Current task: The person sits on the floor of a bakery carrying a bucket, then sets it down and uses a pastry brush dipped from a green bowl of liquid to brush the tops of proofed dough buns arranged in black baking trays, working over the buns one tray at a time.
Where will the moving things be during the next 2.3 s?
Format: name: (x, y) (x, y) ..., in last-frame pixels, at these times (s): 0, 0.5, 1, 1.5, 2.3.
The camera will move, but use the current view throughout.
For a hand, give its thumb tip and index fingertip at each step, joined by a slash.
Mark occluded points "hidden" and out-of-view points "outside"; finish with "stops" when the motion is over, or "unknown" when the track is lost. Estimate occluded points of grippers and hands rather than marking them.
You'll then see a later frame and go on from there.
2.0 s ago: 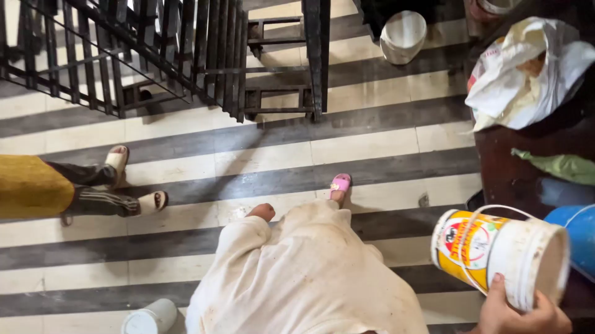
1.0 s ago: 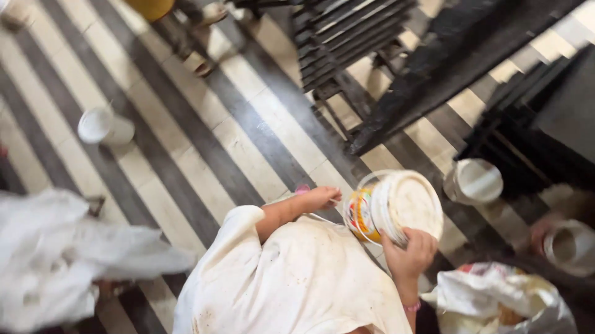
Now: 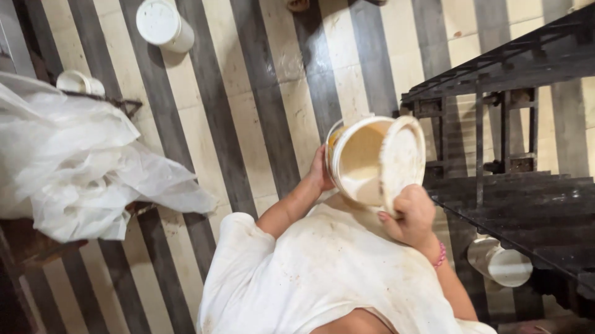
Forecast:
white bucket with yellow label: (361, 162) (383, 113) (373, 71) (327, 5) outside
round white bucket lid: (403, 165) (477, 105) (445, 40) outside outside
left hand: (327, 142)/(352, 146) (329, 101)/(352, 101) (347, 68)/(373, 65) (304, 11)/(330, 8) outside
right hand: (377, 208)/(396, 205) (470, 153)/(474, 144) (422, 95)/(438, 86) outside outside

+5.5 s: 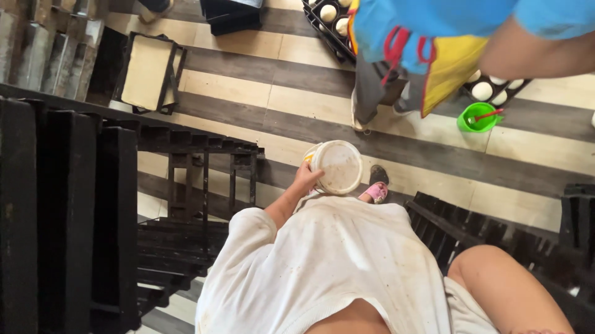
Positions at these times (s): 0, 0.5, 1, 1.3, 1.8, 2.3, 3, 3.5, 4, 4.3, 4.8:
white bucket with yellow label: (316, 164) (278, 182) (269, 190) (264, 190) (263, 191) (259, 180) (242, 112) (222, 102) (207, 101) (190, 72) outside
round white bucket lid: (337, 167) (292, 175) (276, 179) (274, 180) (270, 180) (270, 171) (257, 102) (222, 93) (195, 96) (187, 63) outside
left hand: (323, 171)/(316, 165) (283, 183)/(281, 183) (267, 187)/(262, 188) (267, 189)/(264, 184) (263, 188)/(258, 182) (263, 181)/(260, 178) (251, 115)/(246, 117) (221, 103)/(216, 110) (197, 100)/(197, 109) (187, 67)/(185, 76) outside

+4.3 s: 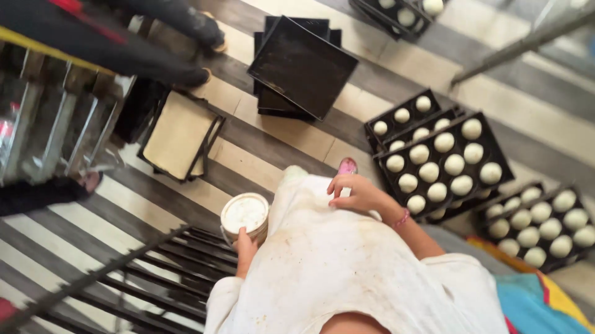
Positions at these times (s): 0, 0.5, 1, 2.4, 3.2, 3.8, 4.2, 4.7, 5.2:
white bucket with yellow label: (247, 225) (248, 132) (281, 105) (429, 201) (467, 261) (501, 285) outside outside outside
round white bucket lid: (245, 213) (256, 122) (294, 102) (444, 216) (493, 276) (530, 299) outside outside outside
left hand: (247, 226)/(240, 224) (247, 130)/(245, 130) (284, 101)/(279, 96) (443, 214)/(430, 204) (494, 280)/(478, 271) (526, 304)/(512, 294) outside outside outside
right hand: (330, 205)/(338, 201) (321, 154)/(322, 161) (302, 173)/(301, 167) outside outside outside outside outside outside

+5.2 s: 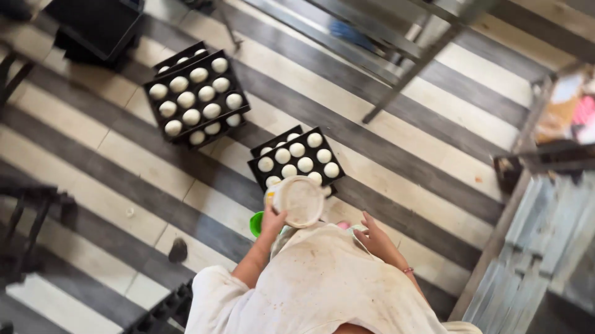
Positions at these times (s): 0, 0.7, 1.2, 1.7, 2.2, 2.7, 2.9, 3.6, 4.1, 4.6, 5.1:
white bucket with yellow label: (288, 199) (359, 180) (362, 168) (359, 150) stops
round white bucket lid: (300, 201) (370, 180) (366, 159) (362, 143) (362, 150) stops
stained plain white bucket: (375, 258) (375, 258) (375, 258) (375, 258) (375, 258) (375, 258) (375, 258) (362, 259) (367, 255) (362, 262) (362, 262)
left hand: (287, 211)/(279, 206) (356, 196)/(344, 194) (335, 245)/(327, 244) (335, 268)/(333, 270) (342, 273)/(339, 277) (359, 266)/(356, 268) (371, 241)/(370, 233) (365, 262)/(366, 260) (364, 246)/(363, 243) (355, 247)/(356, 244) (361, 236)/(362, 231)
right hand: (355, 234)/(364, 215) (385, 181)/(384, 191) (379, 169)/(369, 176) (371, 160)/(361, 167) (406, 223)/(417, 219) (431, 239)/(436, 239) (363, 209)/(359, 210) (343, 198)/(338, 194) (354, 218)/(347, 214) (369, 212)/(364, 209) (337, 173)/(335, 174)

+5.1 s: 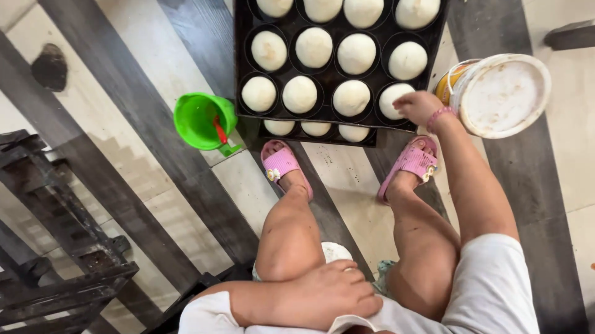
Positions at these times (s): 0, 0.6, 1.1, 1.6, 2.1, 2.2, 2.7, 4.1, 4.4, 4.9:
left hand: (359, 313)/(370, 303) (335, 273)/(357, 264) (345, 273)/(357, 266) (344, 271)/(354, 267) (350, 276)/(360, 269) (348, 277)/(357, 271) (322, 302)/(335, 295) (314, 265)/(319, 261) (310, 271)/(320, 264) (309, 267)/(317, 261)
right hand: (400, 109)/(394, 107) (383, 109)/(378, 117) (388, 94)/(382, 103) (385, 114)/(382, 119) (386, 117)/(390, 120) (385, 114)/(388, 118) (383, 106)/(384, 109) (342, 106)/(343, 111) (344, 107)/(344, 110) (343, 111)/(346, 116)

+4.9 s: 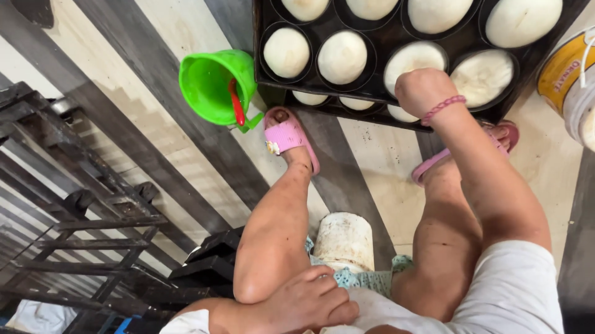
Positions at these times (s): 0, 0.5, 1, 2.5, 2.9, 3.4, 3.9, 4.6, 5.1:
left hand: (339, 320)/(349, 313) (338, 315)/(344, 308) (341, 313)/(343, 308) (342, 319)/(347, 315) (326, 317)/(334, 309) (308, 311)/(316, 301) (306, 307)/(315, 299) (308, 305)/(317, 297) (302, 308)/(306, 303)
right hand: (402, 89)/(404, 94) (413, 63)/(414, 67) (394, 79)/(397, 84) (411, 88)/(409, 92) (410, 65)/(415, 71) (341, 72)/(346, 76) (339, 57)/(346, 62) (349, 62)/(354, 67) (352, 75)/(357, 80)

